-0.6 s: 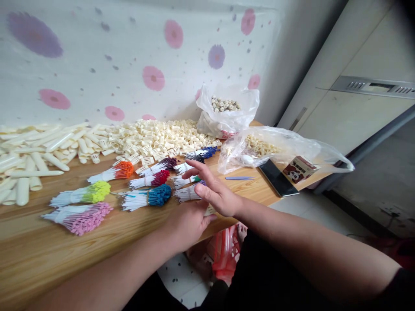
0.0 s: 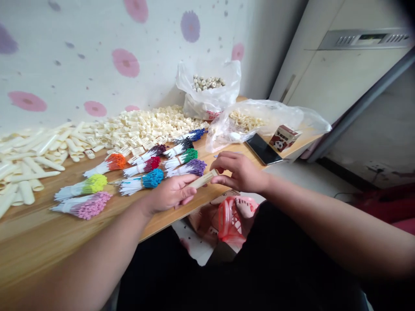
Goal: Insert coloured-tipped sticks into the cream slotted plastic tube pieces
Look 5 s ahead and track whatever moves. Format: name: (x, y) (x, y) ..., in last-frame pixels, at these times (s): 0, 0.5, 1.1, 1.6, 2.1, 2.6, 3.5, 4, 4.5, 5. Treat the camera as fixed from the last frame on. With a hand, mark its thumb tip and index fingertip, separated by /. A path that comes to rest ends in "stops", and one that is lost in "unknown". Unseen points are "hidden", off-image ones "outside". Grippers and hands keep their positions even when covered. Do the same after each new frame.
cream plastic tube barrel: (198, 183) (193, 182) (182, 176) (182, 170) (187, 177) (185, 167) (183, 169) (60, 158) (89, 162) (87, 163)
cream slotted end piece: (211, 175) (206, 175) (192, 169) (189, 165) hidden hidden hidden (57, 144) (91, 151) (91, 152)
left hand: (200, 189)/(203, 188) (198, 187)/(202, 187) (190, 181)/(195, 180) (189, 174)/(192, 174) (195, 179)/(194, 184) (191, 170)/(190, 175) (189, 171)/(189, 173) (75, 157)/(77, 159) (93, 166)/(96, 165) (89, 167)/(91, 168)
right hand: (210, 184)/(211, 173) (205, 183)/(213, 176) (189, 166)/(203, 170) (184, 151)/(197, 162) (187, 158)/(199, 169) (183, 149)/(194, 159) (181, 153)/(190, 161) (120, 160)/(123, 163) (120, 167)/(122, 160) (123, 155)/(128, 156)

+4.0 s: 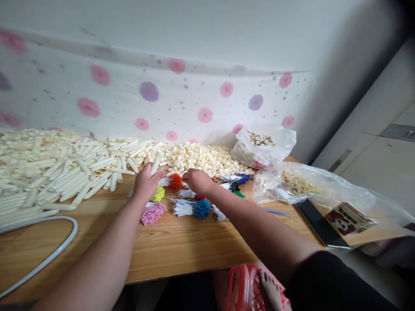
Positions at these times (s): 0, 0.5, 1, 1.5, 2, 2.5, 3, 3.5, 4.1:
cream plastic tube barrel: (155, 167) (164, 174) (164, 174) (190, 201) (185, 197) (206, 183) (204, 187) (208, 192) (210, 194)
cream slotted end piece: (158, 157) (169, 166) (169, 167) (201, 200) (191, 195) (208, 175) (210, 183) (214, 195) (216, 197)
orange-tipped stick: hidden hidden hidden (208, 193) (203, 192) (215, 190) (246, 173) (261, 185) (240, 182)
left hand: (163, 168)/(162, 170) (165, 178)/(166, 177) (164, 178)/(163, 179) (190, 204)/(197, 201) (195, 202)/(194, 204) (219, 185)/(215, 191) (216, 186)/(211, 192) (220, 191)/(218, 195) (221, 193)/(218, 198)
right hand: (186, 180)/(186, 183) (178, 184)/(180, 179) (188, 177)/(190, 178) (210, 193)/(207, 196) (208, 191)/(204, 190) (221, 181)/(216, 180) (258, 172)/(257, 172) (267, 188)/(267, 185) (245, 186)/(244, 183)

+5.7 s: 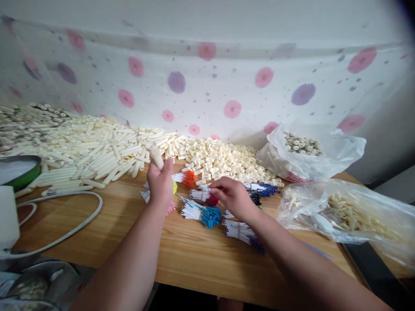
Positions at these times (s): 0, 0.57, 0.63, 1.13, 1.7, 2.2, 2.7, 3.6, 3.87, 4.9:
cream plastic tube barrel: (158, 162) (149, 163) (150, 163) (155, 164) (204, 191) (204, 187) (204, 197) (207, 192) (209, 189) (206, 182)
cream slotted end piece: (154, 152) (146, 154) (147, 154) (155, 155) (215, 188) (208, 178) (207, 203) (217, 197) (220, 193) (218, 183)
yellow-tipped stick: hidden hidden hidden hidden hidden (215, 197) (258, 214) (227, 198) hidden hidden
left hand: (172, 159)/(169, 165) (159, 160)/(158, 164) (160, 160)/(159, 164) (167, 162)/(167, 165) (211, 199)/(207, 201) (219, 194)/(216, 199) (220, 199)/(219, 203) (221, 200)/(218, 193) (215, 194)/(216, 189) (215, 188)/(208, 182)
right hand: (212, 189)/(210, 190) (168, 186)/(169, 183) (166, 186)/(168, 183) (180, 188)/(183, 185) (218, 196)/(216, 198) (222, 188)/(221, 190) (278, 227)/(270, 230) (231, 198)/(228, 194) (232, 195)/(229, 194) (227, 190)/(221, 187)

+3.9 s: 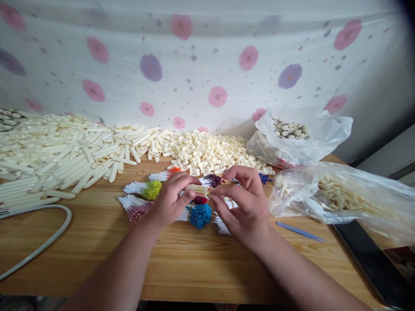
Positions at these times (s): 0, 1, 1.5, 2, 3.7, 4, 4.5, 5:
cream plastic tube barrel: (191, 189) (187, 181) (102, 164) (120, 197) (209, 265) (214, 275) (210, 270) (212, 263)
cream slotted end piece: (204, 192) (202, 181) (95, 151) (118, 184) (211, 267) (223, 287) (218, 282) (227, 272)
left hand: (197, 194)/(201, 187) (198, 186)/(192, 180) (114, 158)/(119, 170) (134, 197)/(134, 200) (227, 252)/(228, 260) (236, 266)/(238, 273) (232, 265)/(231, 274) (234, 276)/(226, 259)
right hand: (216, 194)/(211, 194) (211, 188)/(204, 186) (155, 204)/(155, 208) (144, 204)/(151, 204) unknown

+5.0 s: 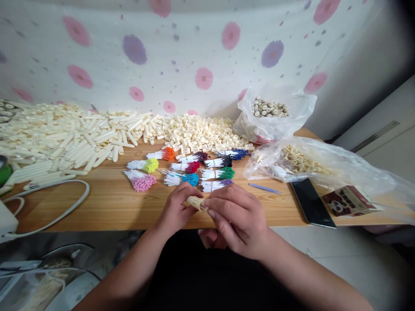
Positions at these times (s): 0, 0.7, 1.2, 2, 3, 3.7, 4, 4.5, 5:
cream plastic tube barrel: (192, 200) (192, 197) (188, 194) (181, 151) (185, 154) (193, 161) (189, 158) (188, 161) (191, 162)
cream slotted end piece: (201, 205) (205, 198) (201, 194) (185, 145) (191, 149) (202, 160) (190, 151) (190, 165) (193, 165)
dark brown-tipped stick: hidden hidden hidden hidden hidden hidden (203, 158) (219, 160) (206, 156)
left hand: (204, 205)/(202, 200) (199, 200)/(197, 191) (195, 197)/(192, 191) (188, 152)/(189, 155) (190, 154)/(189, 156) (200, 162)/(198, 165) (202, 161)/(201, 166) (200, 158)/(199, 162) (202, 161)/(201, 165)
right hand: (216, 212)/(203, 208) (215, 198)/(210, 198) (209, 199)/(202, 196) (200, 156)/(199, 156) (213, 150)/(212, 153) (206, 160)/(205, 161) (207, 155)/(205, 156) (233, 169)/(228, 163) (215, 164)/(210, 162)

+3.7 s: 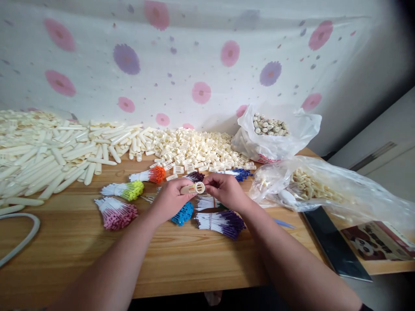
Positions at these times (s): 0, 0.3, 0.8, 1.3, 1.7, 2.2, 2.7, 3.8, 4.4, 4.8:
cream plastic tube barrel: (187, 189) (183, 187) (181, 192) (185, 192) (183, 191) (189, 187) (186, 184) (178, 176) (170, 171) (173, 171)
cream slotted end piece: (199, 187) (184, 178) (184, 198) (188, 197) (189, 196) (197, 192) (198, 190) (192, 176) (172, 163) (175, 164)
dark brown-tipped stick: hidden (202, 189) (231, 213) (210, 201) (208, 198) (205, 193) (204, 192) hidden hidden hidden
left hand: (196, 190)/(194, 193) (199, 191)/(198, 196) (197, 187)/(196, 192) (199, 191)/(199, 196) (197, 188)/(196, 194) (199, 195)/(200, 182) (191, 191)/(196, 182) (186, 182)/(182, 175) (164, 165)/(177, 179) (168, 166)/(178, 180)
right hand: (204, 189)/(203, 190) (207, 186)/(203, 186) (254, 228)/(251, 228) (223, 213)/(216, 213) (218, 209)/(212, 208) (211, 199)/(204, 195) (212, 194)/(209, 193) (203, 193)/(195, 181) (186, 188)/(188, 190) (186, 191)/(186, 189)

